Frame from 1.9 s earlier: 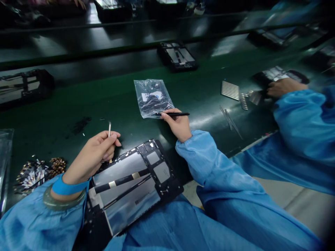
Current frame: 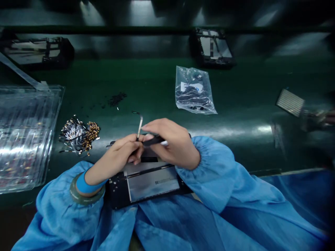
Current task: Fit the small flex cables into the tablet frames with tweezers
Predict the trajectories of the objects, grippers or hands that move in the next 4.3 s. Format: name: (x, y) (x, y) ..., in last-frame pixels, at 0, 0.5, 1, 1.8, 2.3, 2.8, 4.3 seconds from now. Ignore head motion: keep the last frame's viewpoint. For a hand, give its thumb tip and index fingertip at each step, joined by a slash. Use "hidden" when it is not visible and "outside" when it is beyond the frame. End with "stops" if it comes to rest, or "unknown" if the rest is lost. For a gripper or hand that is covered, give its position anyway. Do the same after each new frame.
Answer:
black tweezers: (154, 141) (157, 143) (158, 130) (228, 108) (177, 141) hidden hidden
thin black flex cable: (140, 127) (131, 125) (142, 117) (189, 123) (167, 136) hidden (159, 141)
left hand: (140, 142)/(147, 149) (132, 132)/(144, 128) (132, 131)/(130, 127) unknown
right hand: (151, 138)/(142, 134) (154, 131)/(148, 132) (144, 123)/(140, 128) (196, 105)/(196, 111) (169, 133)/(163, 130) (159, 150)/(154, 143) (173, 148)/(165, 143)

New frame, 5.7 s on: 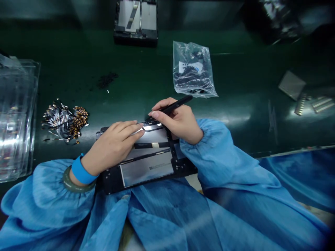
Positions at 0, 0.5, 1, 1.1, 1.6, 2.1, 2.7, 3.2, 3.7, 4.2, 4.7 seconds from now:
black tweezers: (170, 108) (216, 94) (198, 124) (196, 128) (192, 131) (192, 136) (190, 136) (189, 135) (194, 124) (201, 99) (147, 107)
black tablet frame with screen: (146, 156) (147, 155) (147, 127) (126, 106) (76, 101) (82, 102) (80, 99) (75, 101) (144, 150) (141, 151) (141, 152)
left hand: (134, 141)/(145, 135) (135, 133)/(135, 123) (108, 101)/(104, 111) (111, 101)/(111, 113) (126, 134)/(116, 137) (133, 122)/(122, 140) (131, 124)/(123, 139) (127, 121)/(124, 140) (128, 123)/(129, 118) (127, 129)/(130, 125) (128, 134)/(131, 131)
right hand: (151, 114)/(152, 112) (198, 89)/(194, 94) (190, 127)/(189, 129) (186, 131)/(185, 131) (177, 141)/(177, 140) (179, 147)/(174, 143) (177, 145)/(172, 142) (176, 145)/(179, 146) (187, 126)/(176, 130) (189, 93)/(173, 103) (129, 115)/(133, 115)

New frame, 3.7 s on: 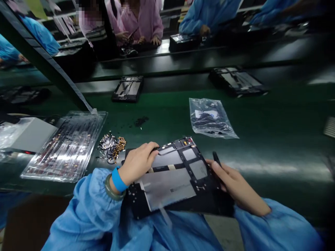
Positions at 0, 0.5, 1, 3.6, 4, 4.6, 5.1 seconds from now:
black tweezers: (217, 161) (215, 140) (173, 141) (233, 136) (187, 140) (183, 141) (182, 133)
left hand: (157, 151)/(158, 147) (155, 155)/(157, 153) (156, 160)/(158, 159) unknown
right hand: (210, 161)/(200, 166) (204, 135)/(194, 141) (159, 145)/(161, 146) (214, 130)/(214, 134) (176, 139)/(176, 144) (173, 137)/(173, 144) (168, 134)/(170, 138)

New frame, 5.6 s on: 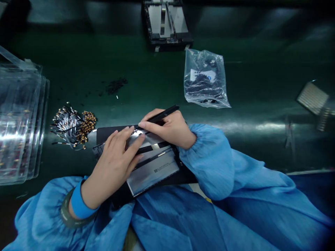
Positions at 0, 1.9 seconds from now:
black tweezers: (159, 117) (205, 143)
black tablet frame with screen: (148, 162) (84, 114)
left hand: (138, 153)/(143, 137) (131, 119)/(132, 147)
right hand: (139, 123)/(140, 124) (185, 151)/(185, 146)

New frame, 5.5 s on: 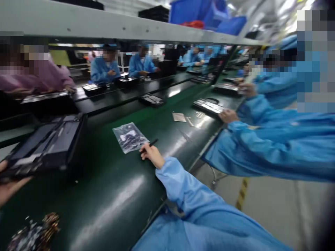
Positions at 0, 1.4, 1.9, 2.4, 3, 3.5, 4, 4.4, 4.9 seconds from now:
black tweezers: (150, 146) (143, 147) (142, 147) (146, 152) (151, 144) (150, 148) (143, 152) (125, 166) (119, 174)
right hand: (144, 144)/(143, 150) (136, 149)/(135, 148) (136, 151)/(135, 149) (137, 154)/(136, 153) (143, 147)/(144, 146) (142, 151)/(143, 150) (136, 156)/(138, 156) (118, 169)/(123, 170) (111, 179)/(117, 180)

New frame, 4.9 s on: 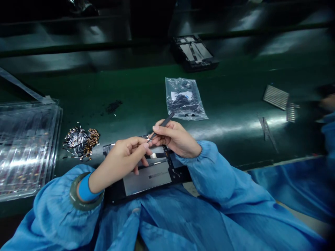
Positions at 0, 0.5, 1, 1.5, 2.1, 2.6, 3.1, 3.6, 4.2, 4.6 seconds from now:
black tweezers: (162, 126) (156, 129) (153, 131) (158, 123) (160, 122) (159, 124) (156, 129) (161, 123) (164, 123) (165, 123)
left hand: (151, 145)/(152, 153) (143, 150)/(148, 154) (141, 152)/(145, 155) (110, 147)/(112, 152) (103, 142)/(102, 139) (79, 136)/(79, 136) (42, 161)/(43, 162) (1, 161)/outside outside outside
right hand: (151, 127)/(155, 131) (146, 130)/(150, 134) (143, 133)/(149, 136) (144, 127)/(150, 129) (144, 127)/(151, 127) (143, 130)/(149, 130) (142, 134)/(146, 134) (143, 132)/(150, 130) (145, 130)/(151, 129) (153, 128)/(153, 129)

